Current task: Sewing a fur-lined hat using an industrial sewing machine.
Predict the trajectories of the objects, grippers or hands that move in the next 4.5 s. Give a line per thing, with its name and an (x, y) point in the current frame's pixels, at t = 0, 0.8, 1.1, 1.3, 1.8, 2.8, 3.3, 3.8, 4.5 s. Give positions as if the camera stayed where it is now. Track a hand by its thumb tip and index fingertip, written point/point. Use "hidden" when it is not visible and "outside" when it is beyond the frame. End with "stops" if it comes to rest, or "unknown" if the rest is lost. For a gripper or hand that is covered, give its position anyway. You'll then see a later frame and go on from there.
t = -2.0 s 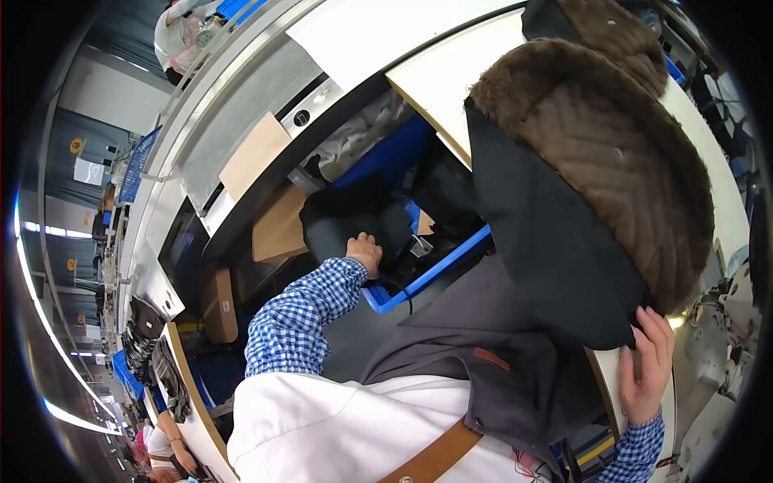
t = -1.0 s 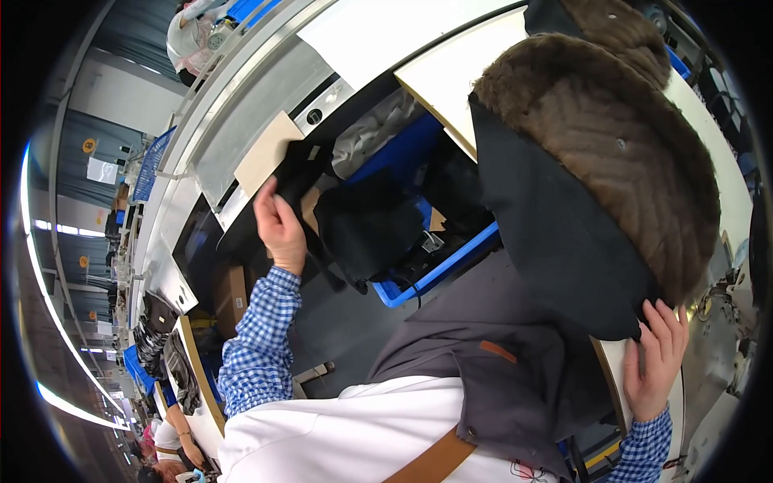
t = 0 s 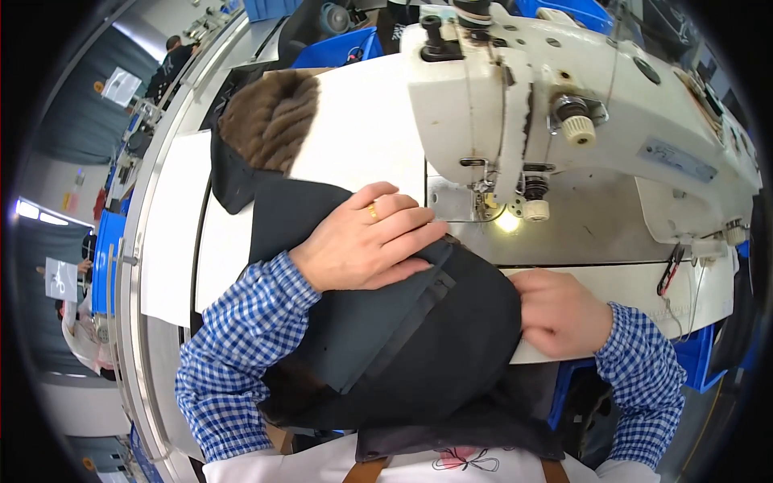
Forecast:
brown fur hat lining with black flap: (290, 392) (285, 388) (292, 387) (293, 388) (292, 389) (293, 397) (289, 393) (297, 348) (247, 243)
dark grey and black fabric hat shell: (380, 308) (379, 325) (386, 327) (385, 329) (377, 325) (382, 320) (380, 314) (383, 280) (391, 273)
left hand: (425, 273)/(440, 235) (424, 294)/(429, 284) (432, 306)/(434, 290) (430, 305)/(426, 288) (425, 288)/(414, 273) (419, 273)/(425, 269) (407, 254)/(413, 240) (428, 213)/(430, 203) (437, 207)/(436, 198)
right hand: (520, 335)/(521, 333) (436, 264)/(427, 275) (442, 286)/(428, 281) (437, 302)/(422, 292) (459, 306)/(435, 289) (446, 301)/(431, 278) (447, 297)/(431, 281) (452, 259)/(440, 240) (467, 254)/(474, 270)

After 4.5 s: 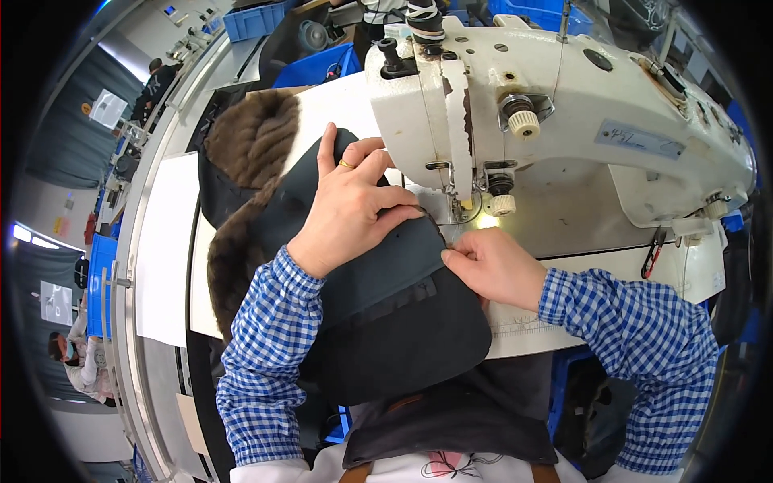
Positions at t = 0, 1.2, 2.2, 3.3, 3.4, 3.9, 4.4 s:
brown fur hat lining with black flap: (236, 260) (285, 215) (270, 194) (270, 186) (272, 185) hidden hidden
dark grey and black fabric hat shell: (374, 280) (397, 252) (362, 223) (328, 241) (329, 239) (313, 265) (305, 268)
left hand: (413, 214)/(412, 205) (427, 168)/(405, 94) (424, 299)/(451, 252) (422, 266)/(435, 234) (422, 267)/(439, 231) (396, 288)/(425, 258) (404, 289)/(421, 265)
right hand: (445, 256)/(455, 271) (508, 220)/(515, 231) (487, 303)/(474, 287) (472, 303)/(457, 281) (474, 301)/(461, 279) (464, 311)/(461, 294) (463, 319)/(460, 298)

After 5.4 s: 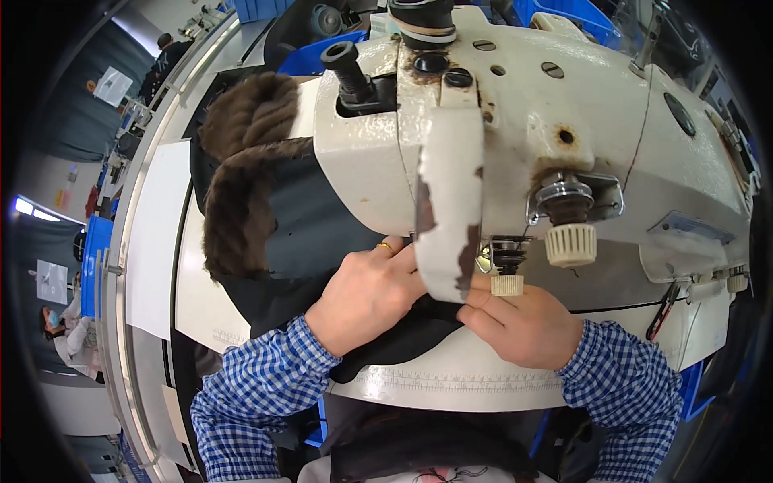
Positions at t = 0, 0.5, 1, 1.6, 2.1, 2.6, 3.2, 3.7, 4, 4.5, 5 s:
brown fur hat lining with black flap: (242, 215) (242, 214) (241, 210) (232, 208) (256, 209) (237, 212) (236, 218) (243, 210) (239, 212) (246, 216) (239, 217)
dark grey and black fabric hat shell: (324, 254) (327, 248) (325, 247) (327, 246) (357, 228) (340, 235) (310, 274) (316, 262) (310, 259) (316, 255) (307, 252)
left hand: (410, 290)/(415, 282) (408, 282)/(450, 253) (407, 282)/(451, 254) (435, 300)/(441, 267) (452, 272)/(459, 243) (426, 292)/(454, 258) (423, 287)/(441, 262) (420, 272)/(425, 259) (414, 276)/(417, 260) (420, 266)/(423, 253) (399, 271)/(414, 260)
right hand: (478, 328)/(470, 313) (477, 326)/(470, 309) (475, 327)/(468, 310) (463, 346)/(448, 329) (497, 276)/(483, 247) (479, 292)/(473, 265) (468, 345)/(449, 323) (463, 342)/(447, 318) (476, 306)/(464, 281) (479, 278)/(468, 253) (477, 268)/(473, 255)

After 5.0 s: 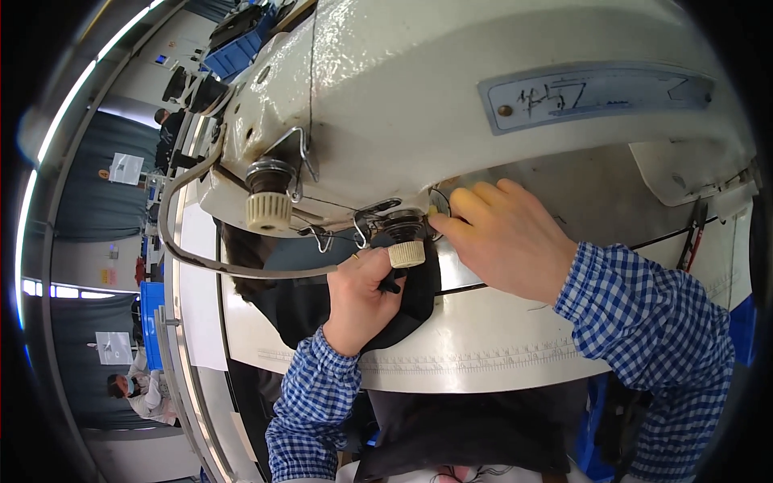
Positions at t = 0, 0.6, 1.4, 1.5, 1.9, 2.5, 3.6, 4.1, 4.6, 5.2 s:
brown fur hat lining with black flap: (244, 251) (248, 247) (244, 243) (243, 244) (249, 271) (244, 271) (247, 235) stops
dark grey and black fabric hat shell: (308, 266) (326, 267) (328, 252) (327, 253) (307, 285) (290, 309) (315, 270) (338, 255) (350, 256) (345, 256)
left hand: (397, 263)/(407, 248) (425, 287)/(438, 249) (426, 277)/(434, 246) (426, 276)/(434, 245) (412, 277)/(425, 245) (410, 276)/(421, 246) (398, 299)/(413, 253) (412, 312)/(430, 276) (420, 323)/(436, 291) (422, 324)/(437, 283)
right hand: (463, 241)/(457, 229) (468, 321)/(455, 299) (463, 316)/(438, 300) (462, 315)/(437, 299) (433, 322)/(424, 308) (436, 331)/(440, 318) (457, 339)/(439, 339) (445, 359)/(442, 350) (471, 377)/(451, 350) (465, 371)/(443, 344)

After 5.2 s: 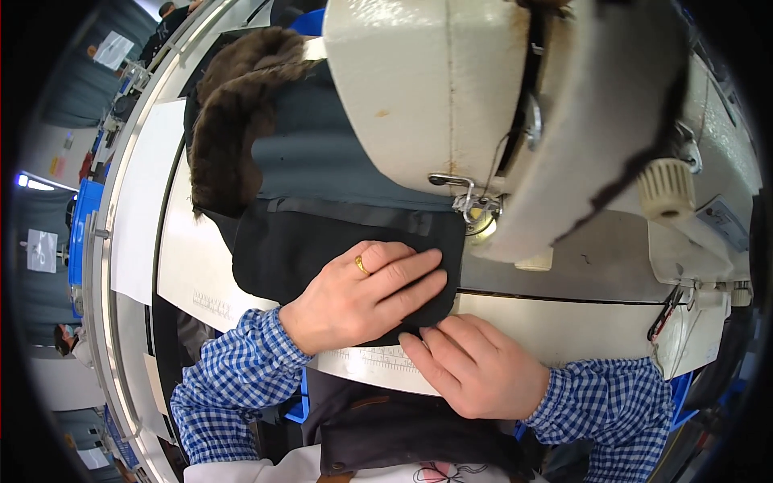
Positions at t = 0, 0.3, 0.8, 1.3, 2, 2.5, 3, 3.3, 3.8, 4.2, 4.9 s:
dark grey and black fabric hat shell: (338, 211) (325, 205) (304, 205) (322, 194) (332, 194) (332, 194) (325, 182) (314, 176) (307, 169) (317, 159) (304, 160)
left hand: (401, 310)/(437, 273) (400, 291)/(439, 253) (401, 287)/(441, 253) (411, 281)/(450, 237) (403, 291)/(433, 267) (411, 299)/(439, 276) (420, 287)/(441, 266) (417, 272)/(442, 251) (417, 252)/(442, 230) (387, 260)/(410, 236) (422, 250)/(441, 230)
right hand: (437, 370)/(423, 337) (442, 348)/(436, 321) (437, 358)/(435, 330) (445, 333)/(437, 309) (444, 364)/(429, 337) (450, 358)/(438, 328) (445, 348)/(435, 316) (440, 335)/(428, 307) (439, 318)/(427, 304) (424, 326)/(381, 317) (452, 333)/(445, 318)

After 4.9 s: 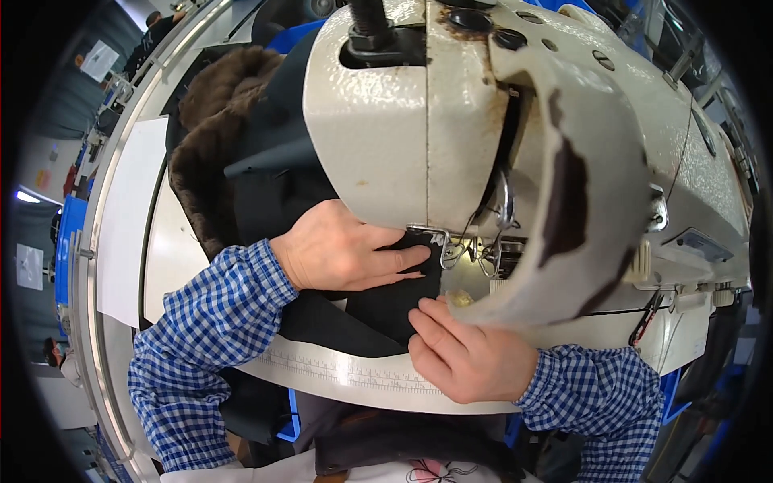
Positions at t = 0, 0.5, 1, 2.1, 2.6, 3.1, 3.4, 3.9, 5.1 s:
brown fur hat lining with black flap: (203, 181) (201, 180) (190, 190) (198, 168) (203, 232) (188, 273) (192, 266) (194, 261) (193, 242)
dark grey and black fabric hat shell: (284, 187) (282, 185) (246, 209) (284, 222) (323, 267) (316, 265) (312, 272) (314, 279) (307, 240)
left hand: (401, 273)/(419, 253) (393, 268)/(419, 253) (381, 277)/(392, 262) (381, 305)/(396, 265) (373, 350)/(381, 337) (378, 342)/(407, 305) (383, 340)/(413, 304) (400, 339)/(419, 305) (408, 295)/(419, 270)
right hand: (435, 351)/(428, 338) (431, 353)/(425, 334) (421, 357)/(435, 344) (418, 350)/(406, 338) (404, 427)/(387, 413) (435, 404)/(418, 379) (431, 405)/(415, 378) (431, 401)/(416, 374) (430, 359)/(418, 324)

